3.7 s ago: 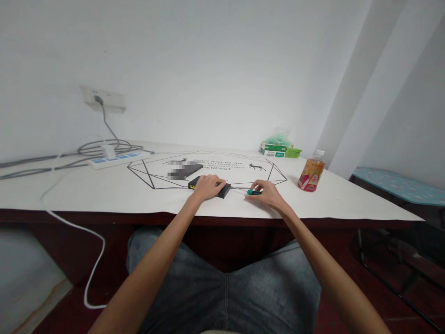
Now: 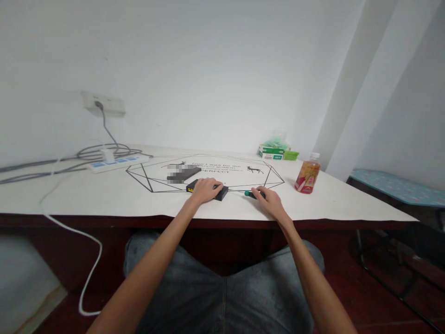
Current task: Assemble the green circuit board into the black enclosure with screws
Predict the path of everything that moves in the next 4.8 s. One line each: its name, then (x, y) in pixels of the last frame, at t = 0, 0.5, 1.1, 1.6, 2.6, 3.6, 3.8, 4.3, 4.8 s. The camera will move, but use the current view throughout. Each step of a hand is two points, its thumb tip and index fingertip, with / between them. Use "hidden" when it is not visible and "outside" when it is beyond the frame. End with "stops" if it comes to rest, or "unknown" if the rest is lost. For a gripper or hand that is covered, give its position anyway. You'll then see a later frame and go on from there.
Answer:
green and black screwdriver: (247, 193) (248, 192) (248, 193) (240, 185) (238, 185) (246, 187) (248, 189) (247, 189) (244, 189)
black enclosure with yellow ports: (207, 190) (207, 190) (208, 190) (208, 190) (207, 190) (197, 189) stops
left hand: (223, 185)/(222, 187) (223, 185)/(222, 187) (222, 184)/(221, 186) (221, 184)/(220, 185) (217, 182)/(218, 182) (210, 177)/(206, 183) (213, 178)/(210, 182) (222, 190)/(223, 191) (223, 191)/(223, 192)
right hand: (252, 192)/(257, 197) (250, 195)/(256, 195) (253, 190)/(260, 200) (241, 182)/(247, 192) (242, 183)/(248, 194) (251, 185)/(255, 192) stops

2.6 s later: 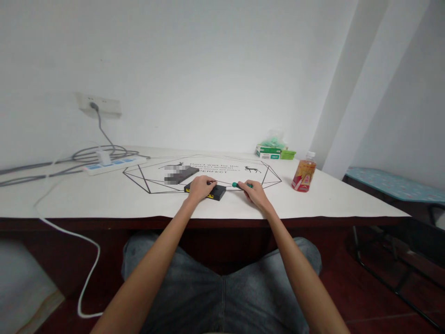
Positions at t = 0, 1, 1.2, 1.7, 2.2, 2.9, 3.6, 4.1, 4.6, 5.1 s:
green and black screwdriver: (235, 185) (244, 187) (246, 188) (245, 189) (242, 188) (242, 189) (243, 188) (238, 191) stops
black enclosure with yellow ports: (205, 190) (195, 190) stops
left hand: (215, 182)/(216, 182) (207, 178)/(204, 184) (211, 178)/(208, 183) (220, 190)/(221, 191) (221, 191)/(221, 192) (221, 191)/(222, 192) (219, 187)/(222, 183) (212, 182)/(212, 186) stops
right hand: (239, 182)/(246, 193) (248, 184)/(253, 191) (250, 184)/(253, 192) (249, 185)/(252, 192) (247, 184)/(251, 192) (247, 184)/(251, 192) (247, 184)/(251, 192) (243, 188)/(246, 193) stops

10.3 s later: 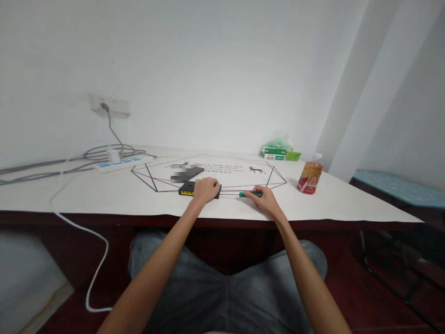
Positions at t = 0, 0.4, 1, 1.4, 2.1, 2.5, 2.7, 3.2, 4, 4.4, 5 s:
right hand: (245, 191)/(253, 199) (251, 184)/(256, 198) (249, 186)/(257, 198) (249, 185)/(258, 198) (250, 184)/(255, 196) (249, 188)/(252, 190) (247, 192)/(250, 192) (246, 192)/(247, 195) (238, 191)/(247, 199) (241, 197)/(246, 194) (243, 197)/(248, 197)

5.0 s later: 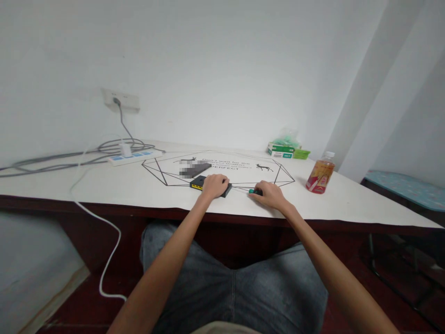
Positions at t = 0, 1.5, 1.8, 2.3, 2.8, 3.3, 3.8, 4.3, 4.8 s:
right hand: (250, 193)/(256, 194) (250, 191)/(254, 188) (248, 190)/(254, 192) (251, 189)/(254, 193) (253, 189)/(256, 189) (251, 183)/(256, 189) (248, 186)/(254, 194) stops

